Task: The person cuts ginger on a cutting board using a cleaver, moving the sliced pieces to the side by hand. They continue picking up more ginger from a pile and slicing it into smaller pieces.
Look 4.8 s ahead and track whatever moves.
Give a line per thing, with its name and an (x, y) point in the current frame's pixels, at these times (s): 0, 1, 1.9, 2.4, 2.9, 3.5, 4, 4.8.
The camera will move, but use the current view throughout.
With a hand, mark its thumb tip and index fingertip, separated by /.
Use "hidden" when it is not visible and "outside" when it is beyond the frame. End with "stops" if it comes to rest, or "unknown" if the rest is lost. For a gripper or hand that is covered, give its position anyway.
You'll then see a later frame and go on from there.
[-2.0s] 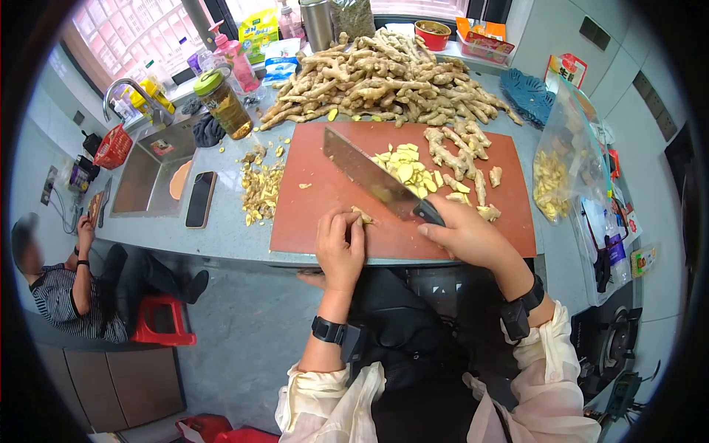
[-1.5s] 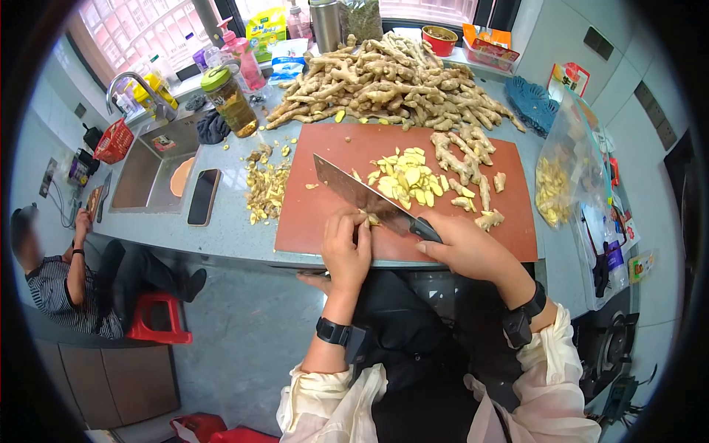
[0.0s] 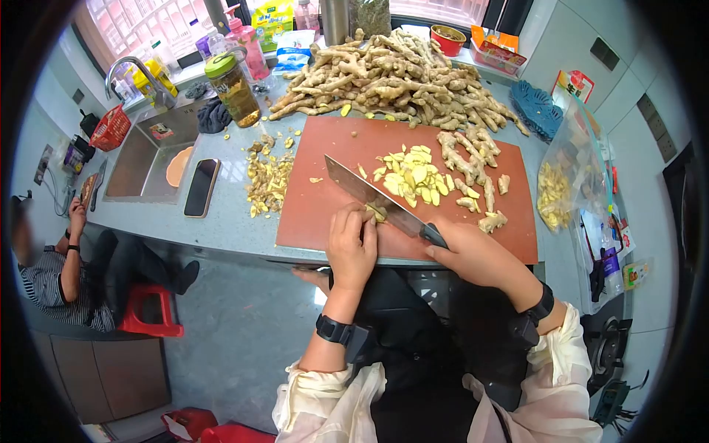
steel cleaver with black handle: (379, 200) (362, 194) (380, 201) (378, 202) (358, 192) (360, 189) (391, 202) (409, 186)
left hand: (371, 221)/(369, 217) (373, 220)/(370, 216) (370, 220)/(366, 216) (370, 219)/(367, 215) (371, 220)/(369, 216) (371, 220)/(369, 217) (369, 220)/(367, 215) (386, 219)/(375, 197)
right hand: (426, 250)/(437, 239) (408, 239)/(415, 227) (433, 253)/(437, 236) (433, 253)/(435, 236) (408, 243)/(420, 231) (404, 235)/(407, 221) (436, 250)/(434, 240) (450, 243)/(453, 233)

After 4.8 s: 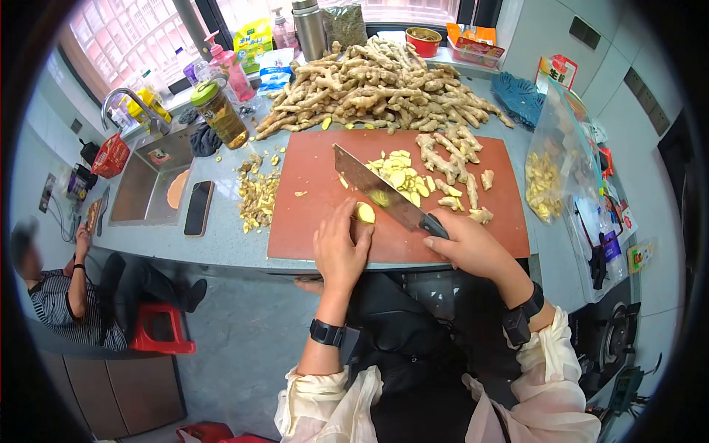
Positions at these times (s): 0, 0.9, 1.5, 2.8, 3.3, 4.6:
steel cleaver with black handle: (383, 192) (381, 194) (364, 201) (359, 202) (364, 201) (370, 208)
left hand: (367, 226)/(354, 205) (360, 227)/(348, 217) (357, 227)/(349, 222) stops
right hand: (427, 244)/(432, 234) (424, 241)/(425, 227) (411, 244)/(415, 228) (404, 242)/(410, 225) (407, 244)/(410, 230) (414, 252)/(420, 237)

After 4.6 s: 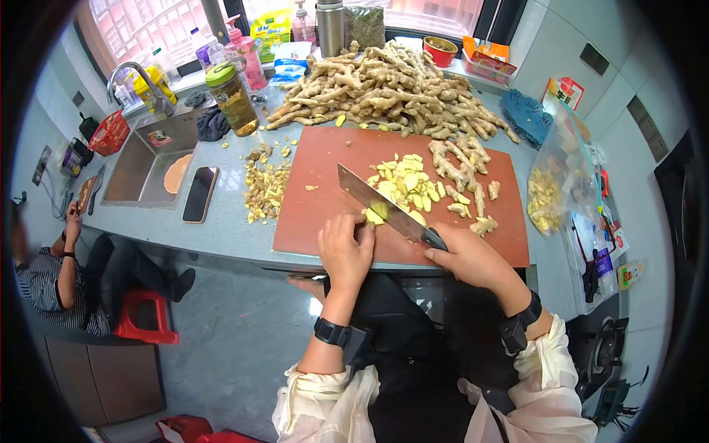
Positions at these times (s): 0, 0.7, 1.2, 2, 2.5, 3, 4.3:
steel cleaver with black handle: (385, 207) (373, 200) (372, 200) (370, 199) (371, 188) (369, 194) (354, 189)
right hand: (427, 253)/(432, 240) (418, 245)/(424, 231) (411, 242)/(424, 234) (410, 241)/(419, 229) (406, 233)/(411, 225) (413, 241)/(418, 225) (396, 233)/(405, 221)

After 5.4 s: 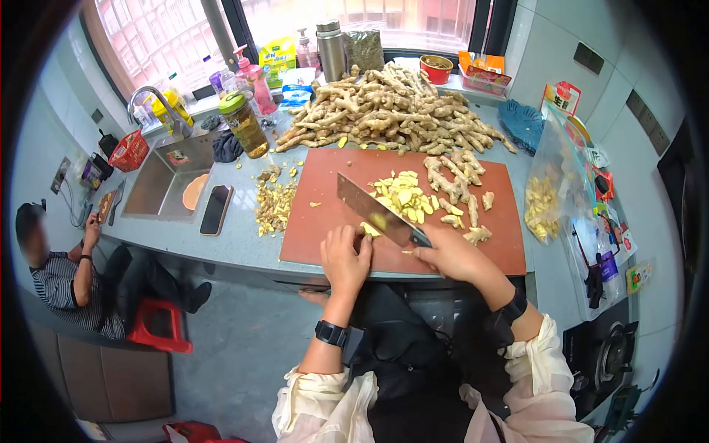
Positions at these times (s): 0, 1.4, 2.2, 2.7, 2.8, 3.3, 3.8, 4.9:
steel cleaver with black handle: (379, 213) (462, 176) (442, 184) (440, 190) stops
right hand: (414, 250)/(422, 242) (474, 230)/(471, 211) (464, 240)/(463, 213) (463, 243)/(460, 219) (462, 243)/(459, 221) (464, 242)/(460, 222) (460, 245)/(470, 206) (458, 247)/(463, 214)

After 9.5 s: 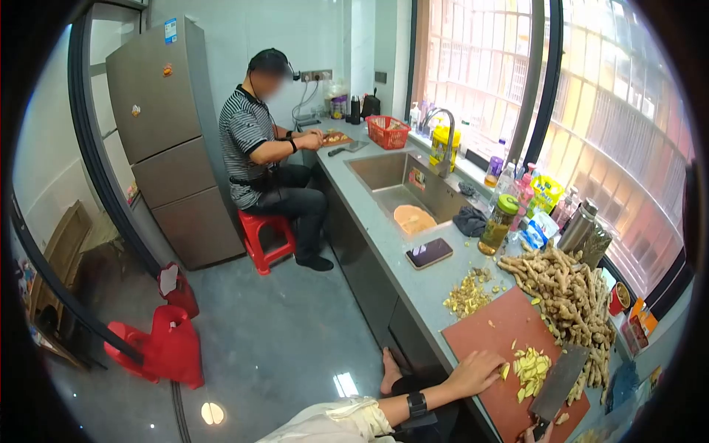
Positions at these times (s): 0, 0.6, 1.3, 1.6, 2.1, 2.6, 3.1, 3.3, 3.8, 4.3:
steel cleaver with black handle: (557, 387) (557, 388) (558, 386) (559, 388) (558, 387) (558, 385) (559, 386) (558, 387) (558, 387) (530, 366)
right hand: (529, 427)/(542, 415) (528, 429)/(539, 420) (529, 427)/(540, 419) (529, 429)/(543, 419) (533, 427)/(546, 416) (531, 425)/(541, 416) (531, 426)/(539, 418) (531, 427)/(540, 418) (531, 426)/(538, 420) (517, 414)/(526, 400)

